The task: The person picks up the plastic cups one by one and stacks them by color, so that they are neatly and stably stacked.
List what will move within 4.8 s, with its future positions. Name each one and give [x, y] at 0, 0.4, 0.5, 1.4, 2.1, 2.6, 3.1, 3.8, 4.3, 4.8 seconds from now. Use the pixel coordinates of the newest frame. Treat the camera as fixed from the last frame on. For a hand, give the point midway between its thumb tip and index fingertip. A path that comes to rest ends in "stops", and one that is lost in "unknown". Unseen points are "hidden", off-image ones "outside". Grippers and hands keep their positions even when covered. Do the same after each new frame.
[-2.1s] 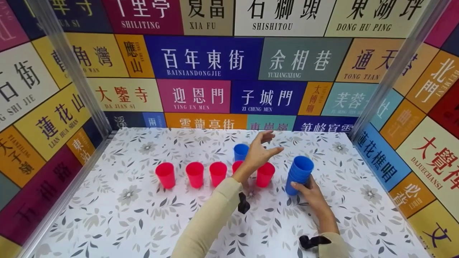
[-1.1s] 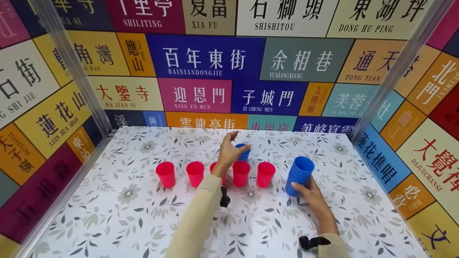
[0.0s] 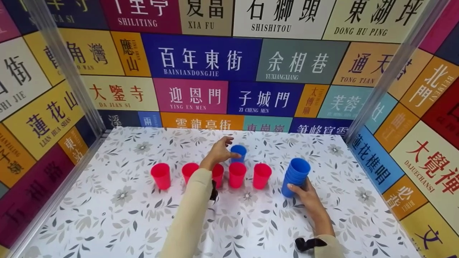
blue plastic cup: [238, 153] [238, 153] [238, 153] [238, 153] [239, 149] [244, 143] [251, 139] [273, 140] [294, 145] [305, 153]
left hand: [242, 144] [243, 147] [243, 148] [244, 148] [244, 142] [249, 136] [257, 132] [280, 132] [301, 137] [313, 145]

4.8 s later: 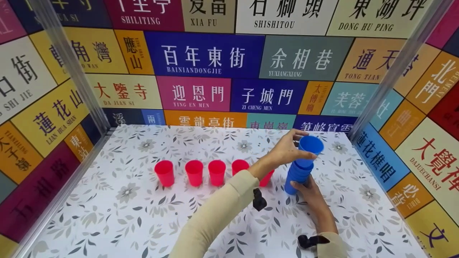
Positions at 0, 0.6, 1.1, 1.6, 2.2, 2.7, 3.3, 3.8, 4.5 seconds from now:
blue plastic cup: [308, 150] [303, 162] stops
left hand: [316, 142] [305, 141] [278, 140] [241, 141] [207, 140] [186, 146] [163, 150] [164, 156] [169, 165]

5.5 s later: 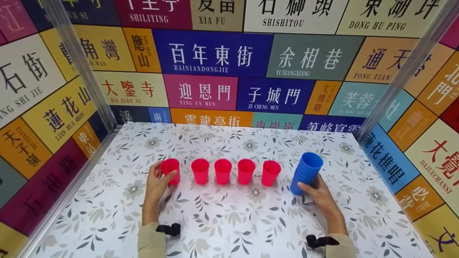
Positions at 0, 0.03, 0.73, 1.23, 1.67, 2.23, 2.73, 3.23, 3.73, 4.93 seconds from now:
red plastic cup: [270, 173] [270, 173] [270, 173] [270, 173] [270, 173] [270, 173] [270, 173] [270, 173] [271, 173] [270, 162]
right hand: [309, 172] [309, 171] [326, 161] [319, 152] [293, 151] [286, 151] [280, 155] [277, 160] [277, 162] [274, 151]

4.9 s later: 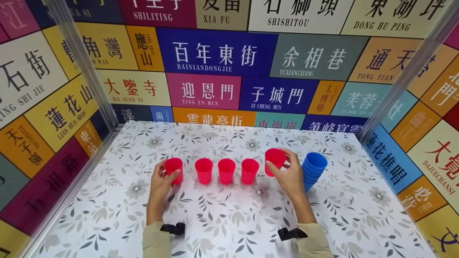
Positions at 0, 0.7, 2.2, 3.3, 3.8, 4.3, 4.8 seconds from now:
red plastic cup: [274, 162] [254, 147] [193, 144] [171, 158] [173, 165] stops
right hand: [279, 151] [257, 139] [195, 133] [174, 147] [181, 148] [192, 151] [213, 155]

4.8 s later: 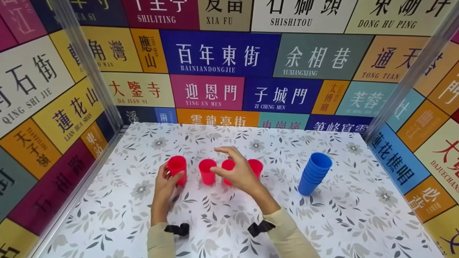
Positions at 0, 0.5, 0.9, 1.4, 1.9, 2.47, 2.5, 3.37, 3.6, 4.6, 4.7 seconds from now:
red plastic cup: [255, 168] [255, 168] [255, 168] [255, 168] [255, 168] [253, 171] [253, 171] [252, 163] [247, 160] [214, 157] [211, 156]
right hand: [217, 156] [238, 156] [251, 152] [260, 155] [258, 159] [258, 162] [258, 162] [256, 156] [250, 154] [217, 151] [214, 151]

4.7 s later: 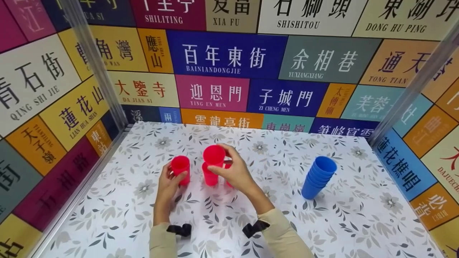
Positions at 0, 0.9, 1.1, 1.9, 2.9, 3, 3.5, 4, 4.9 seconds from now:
red plastic cup: [214, 158] [188, 152] [184, 152] [180, 163] stops
red plastic cup: [229, 176] [229, 176] [229, 176] [229, 176] [229, 176] [229, 176] [229, 176] [234, 173] [233, 166]
right hand: [218, 152] [192, 143] [189, 142] [195, 142] [234, 150] [237, 150] [240, 158] [238, 164] [236, 158]

